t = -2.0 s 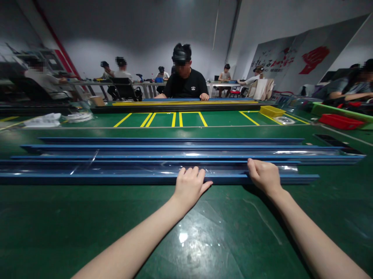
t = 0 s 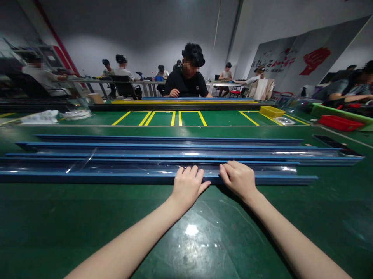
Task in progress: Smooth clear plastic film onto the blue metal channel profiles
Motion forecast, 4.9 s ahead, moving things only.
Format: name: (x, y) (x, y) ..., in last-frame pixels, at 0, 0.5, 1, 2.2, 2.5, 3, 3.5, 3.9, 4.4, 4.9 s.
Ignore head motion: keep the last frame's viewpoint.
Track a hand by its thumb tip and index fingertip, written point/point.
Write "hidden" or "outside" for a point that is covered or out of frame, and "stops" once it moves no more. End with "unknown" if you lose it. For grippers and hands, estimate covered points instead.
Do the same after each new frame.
blue metal channel lined with clear film: (153, 172) (154, 173) (154, 172) (162, 172) stops
right hand: (222, 166)/(226, 174) (217, 166)/(223, 175) (216, 165)/(223, 173) (239, 160)/(244, 173) (239, 160)/(244, 174) (240, 159)/(244, 172) (230, 162)/(233, 171) (220, 165)/(224, 173) (218, 166)/(223, 173) (224, 164)/(226, 173)

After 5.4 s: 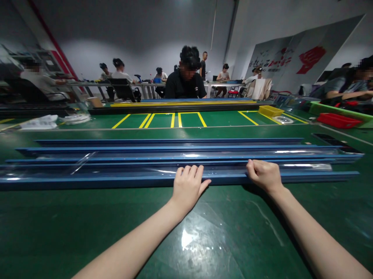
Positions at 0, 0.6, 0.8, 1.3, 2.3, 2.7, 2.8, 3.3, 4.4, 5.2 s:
blue metal channel lined with clear film: (180, 174) (180, 174) (181, 175) (181, 174) (180, 175) (180, 175) (179, 176) (185, 175) (189, 174) (189, 175)
left hand: (209, 181)/(203, 169) (210, 181)/(201, 177) (210, 181)/(201, 178) (210, 181)/(200, 178) (210, 181)/(202, 175) (210, 181)/(203, 172) (210, 181)/(203, 172) (211, 182)/(209, 174) (210, 179)/(202, 179) (210, 179)/(202, 179)
right hand: (249, 162)/(253, 174) (242, 163)/(246, 174) (234, 165)/(239, 175) (228, 165)/(234, 174) (226, 169)/(231, 177) (223, 165)/(228, 173) (224, 164)/(228, 173) (231, 162)/(236, 173) (237, 164)/(243, 174) (228, 165)/(234, 173)

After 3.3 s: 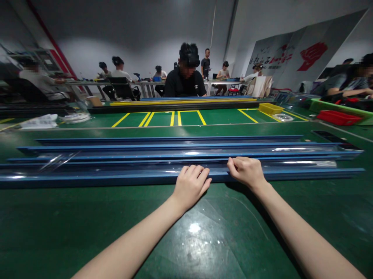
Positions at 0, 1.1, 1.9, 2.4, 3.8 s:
blue metal channel lined with clear film: (184, 172) (188, 172) (189, 172) (189, 172) (195, 172)
left hand: (210, 179)/(208, 172) (209, 176)/(201, 176) (209, 176)/(201, 176) (209, 176)/(201, 176) (210, 178)/(204, 173)
right hand: (229, 160)/(235, 171) (235, 162)/(242, 171) (227, 163)/(232, 170) (227, 163)/(232, 171) (240, 160)/(244, 172)

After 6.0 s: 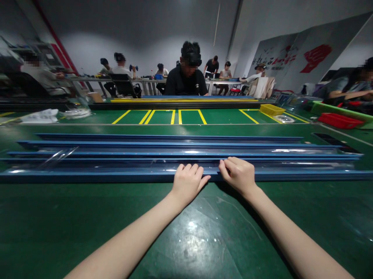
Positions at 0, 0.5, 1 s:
left hand: (209, 177)/(200, 176) (208, 177)/(201, 173) (207, 177)/(206, 168)

